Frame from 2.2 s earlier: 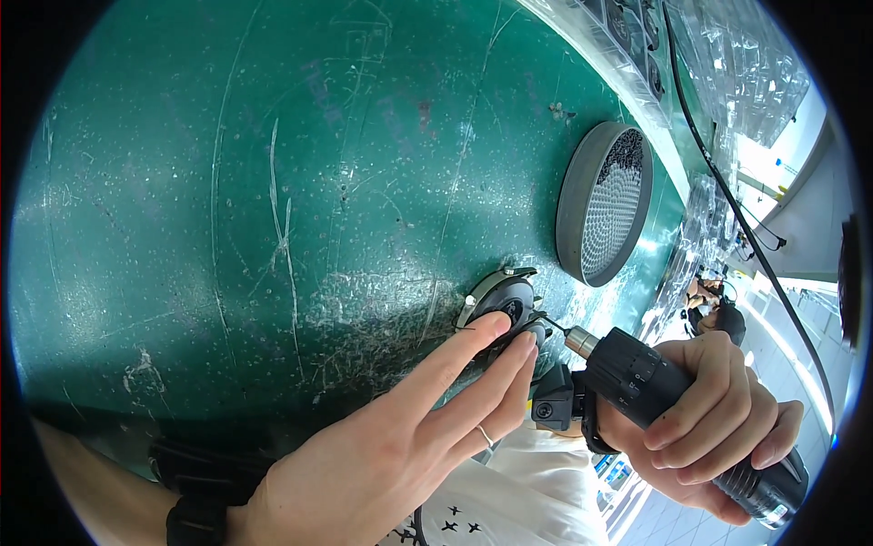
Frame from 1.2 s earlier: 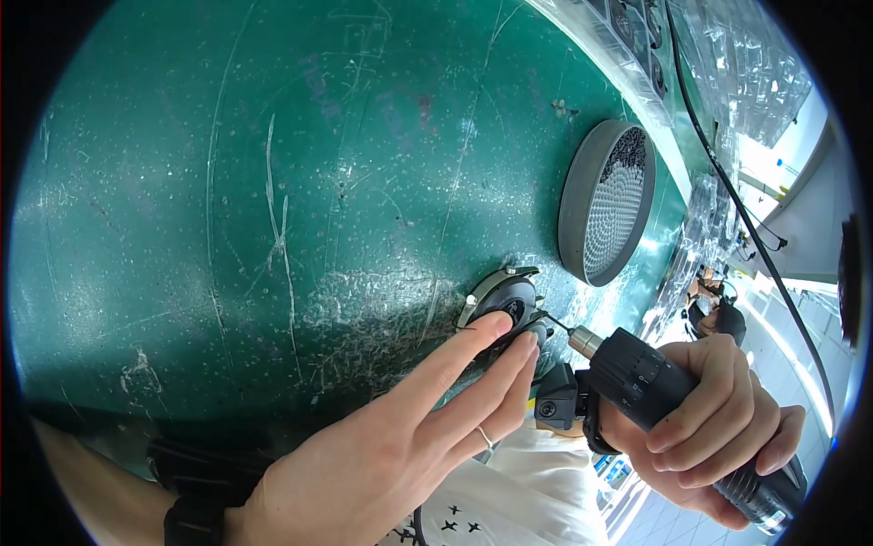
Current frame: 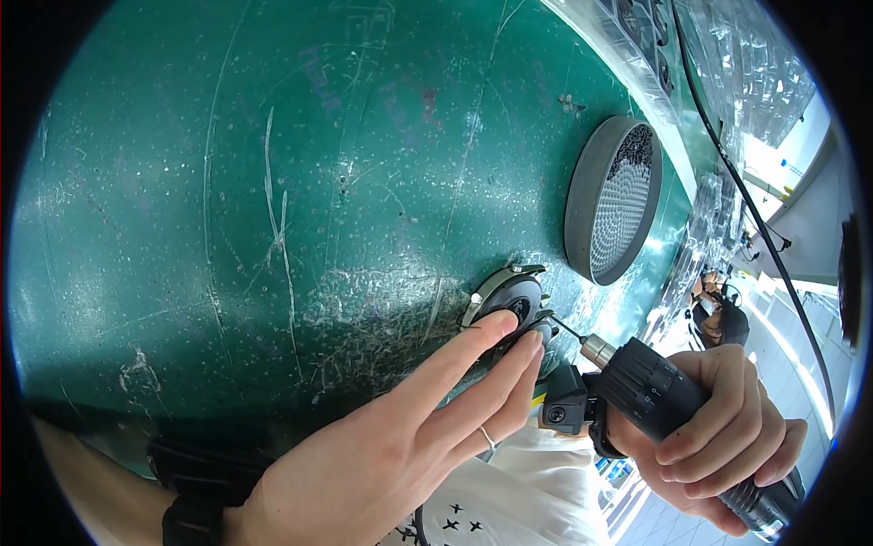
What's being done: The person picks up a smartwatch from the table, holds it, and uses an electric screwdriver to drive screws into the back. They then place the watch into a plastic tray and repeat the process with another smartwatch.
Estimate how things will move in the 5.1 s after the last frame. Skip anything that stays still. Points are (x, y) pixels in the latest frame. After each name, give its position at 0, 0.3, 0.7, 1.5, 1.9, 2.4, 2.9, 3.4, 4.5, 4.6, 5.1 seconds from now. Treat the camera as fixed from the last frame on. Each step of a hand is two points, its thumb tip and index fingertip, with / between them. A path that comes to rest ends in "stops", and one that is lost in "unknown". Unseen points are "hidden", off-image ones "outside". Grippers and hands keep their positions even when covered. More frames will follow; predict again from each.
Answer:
black electric screwdriver: (696, 429) (692, 428) (692, 424) (691, 423) (692, 425) (694, 428) (718, 418) (746, 384) (763, 344) stops
round black smartwatch body: (507, 300) (507, 300) (507, 300) (507, 300) (507, 300) (507, 300) (507, 300) (507, 300) (487, 299) (496, 300) (520, 316)
right hand: outside/(758, 478) (730, 540)/(762, 472) (733, 538)/(764, 466) (738, 536)/(767, 468) (749, 499)/(788, 472) (741, 528)/(770, 467) (765, 476)/(772, 428) (783, 429)/(788, 385) (782, 454)/(819, 341) (783, 451)/(820, 337) (761, 468)/(816, 327)

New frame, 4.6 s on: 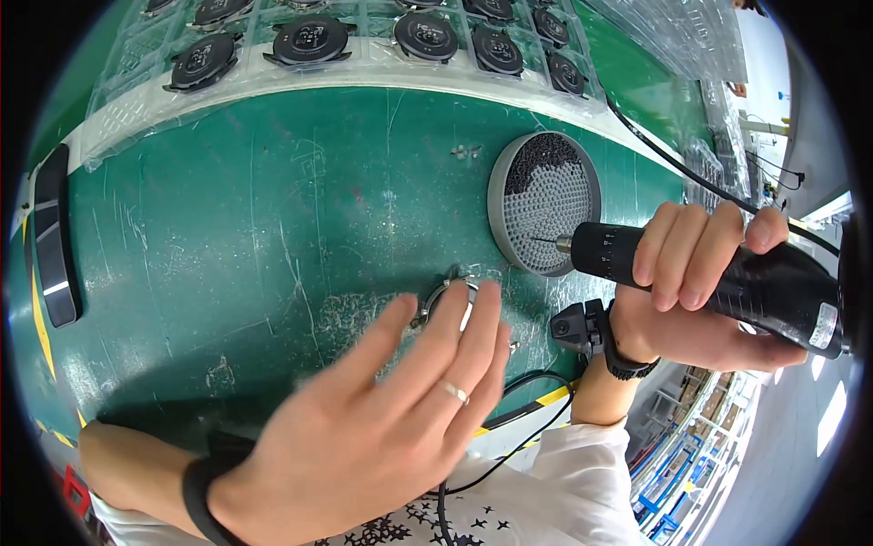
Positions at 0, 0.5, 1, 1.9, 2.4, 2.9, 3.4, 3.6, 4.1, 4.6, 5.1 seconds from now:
black electric screwdriver: (709, 274) (696, 272) (704, 266) (706, 267) (708, 267) (673, 374) (655, 365) (660, 361) (669, 342) (634, 351) (709, 299)
left hand: (442, 392)/(489, 329) (374, 264)/(419, 226) (443, 398)/(472, 339) unknown
right hand: (792, 386)/(768, 240) (769, 412)/(750, 232) (781, 388)/(758, 201) (794, 382)/(761, 233) (806, 357)/(761, 232) (764, 486)/(751, 396) (750, 495)/(744, 388) (757, 495)/(741, 389) (746, 473)/(711, 412) (752, 482)/(740, 388) (775, 397)/(778, 269)

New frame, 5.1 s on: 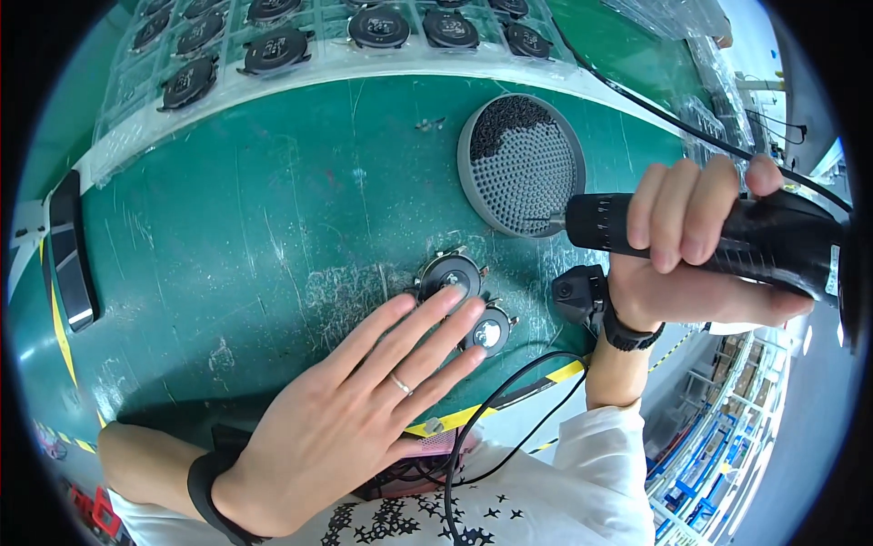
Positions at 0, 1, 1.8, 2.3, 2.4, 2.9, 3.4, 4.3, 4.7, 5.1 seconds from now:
black electric screwdriver: (707, 235) (692, 212) (666, 348) (659, 344) (660, 346) (659, 361) (625, 349) (726, 225) (723, 242) (730, 228)
round black smartwatch body: (450, 280) (450, 280) (450, 280) (450, 280) (450, 280) (450, 280) (450, 280) (450, 280) (372, 255) (448, 297)
round black smartwatch body: (486, 329) (486, 329) (486, 329) (486, 329) (486, 329) (486, 329) (486, 329) (486, 329) (486, 329) (430, 337)
left hand: (434, 452)/(482, 347) (426, 413)/(486, 348) (432, 411)/(487, 346) (421, 398)/(490, 337) (414, 393)/(489, 333) (332, 318)/(440, 291) (283, 256)/(434, 274) (353, 423)/(419, 338) (413, 365)/(438, 267) (373, 366)/(452, 312)
right hand: (802, 345)/(775, 179) (815, 327)/(743, 147) (749, 458)/(741, 370) (747, 461)/(743, 362) (748, 470)/(747, 365) (781, 386)/(815, 328) (720, 452)/(694, 416) (798, 281)/(742, 172) (769, 307)/(710, 198) (777, 284)/(715, 184)

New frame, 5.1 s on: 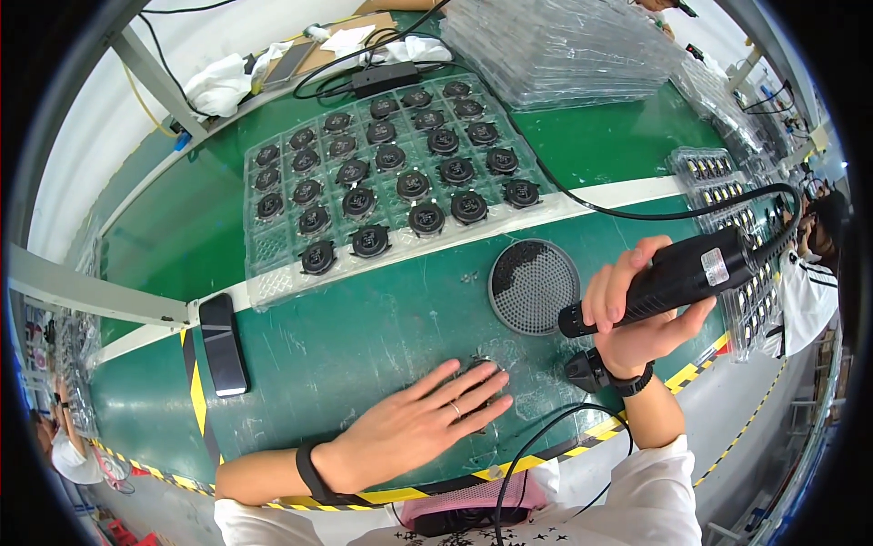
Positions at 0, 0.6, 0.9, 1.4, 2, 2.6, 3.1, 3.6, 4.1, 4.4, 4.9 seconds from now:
black electric screwdriver: (662, 283) (659, 285) (667, 287) (656, 259) (620, 288) (623, 313) (624, 320) (616, 327) (611, 326) stops
round black smartwatch body: (483, 374) (493, 388) stops
round black smartwatch body: (483, 402) (444, 415) (459, 403) (482, 382) stops
left hand: (453, 429)/(500, 390) (473, 500)/(497, 432) unknown
right hand: (726, 300)/(641, 257) (722, 312)/(635, 261) (736, 316)/(653, 244) (737, 270)/(652, 203) (706, 267)/(619, 238) (703, 317)/(615, 273) (709, 333)/(615, 287) (701, 338)/(604, 294) (697, 333)/(597, 293) (694, 336)/(593, 296) (689, 329)/(586, 291)

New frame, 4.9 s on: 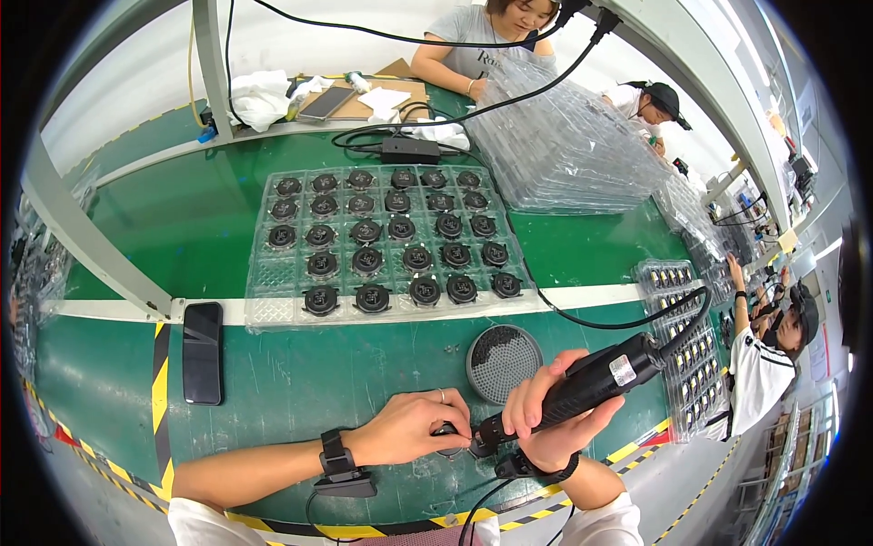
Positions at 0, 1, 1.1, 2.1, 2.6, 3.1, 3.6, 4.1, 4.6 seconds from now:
black electric screwdriver: (570, 392) (566, 386) (567, 387) (567, 379) (566, 379) (572, 377) (571, 379) (569, 379) (565, 374)
round black smartwatch body: (447, 438) (434, 437) (434, 437) (430, 435) (427, 434) stops
left hand: (467, 445)/(466, 436) (449, 447)/(450, 434) (449, 447)/(450, 434) (437, 442)/(435, 429) (439, 452)/(426, 427) (437, 452)/(431, 432) (440, 452)/(437, 431) (437, 451)/(433, 428) (433, 453)/(433, 435)
right hand: (634, 398)/(557, 367) (601, 400)/(524, 361) (600, 399)/(523, 361) (598, 396)/(521, 356) (589, 399)/(522, 357) (598, 397)/(527, 356) (603, 399)/(520, 360) (596, 401)/(519, 362) (574, 395)/(522, 359)

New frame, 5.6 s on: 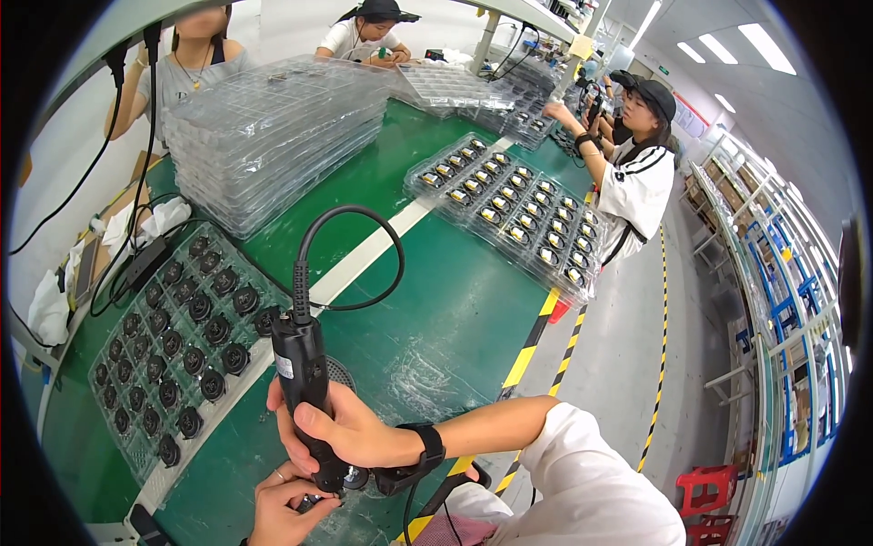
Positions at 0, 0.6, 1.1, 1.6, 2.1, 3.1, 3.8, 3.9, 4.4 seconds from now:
black electric screwdriver: hidden (309, 399) (308, 400) (308, 402) (372, 367) (367, 377) (372, 370) (372, 367) (377, 361)
round black smartwatch body: (311, 502) (312, 502) (310, 502) (311, 502) (324, 495) (345, 499) (337, 493) (336, 495) (329, 497)
left hand: (338, 507)/(327, 496) (338, 506)/(328, 494) (339, 505)/(328, 497) (340, 504)/(328, 497) (348, 527)/(318, 472) outside/(375, 514) outside/(388, 490) outside/(388, 492) outside/(385, 495)

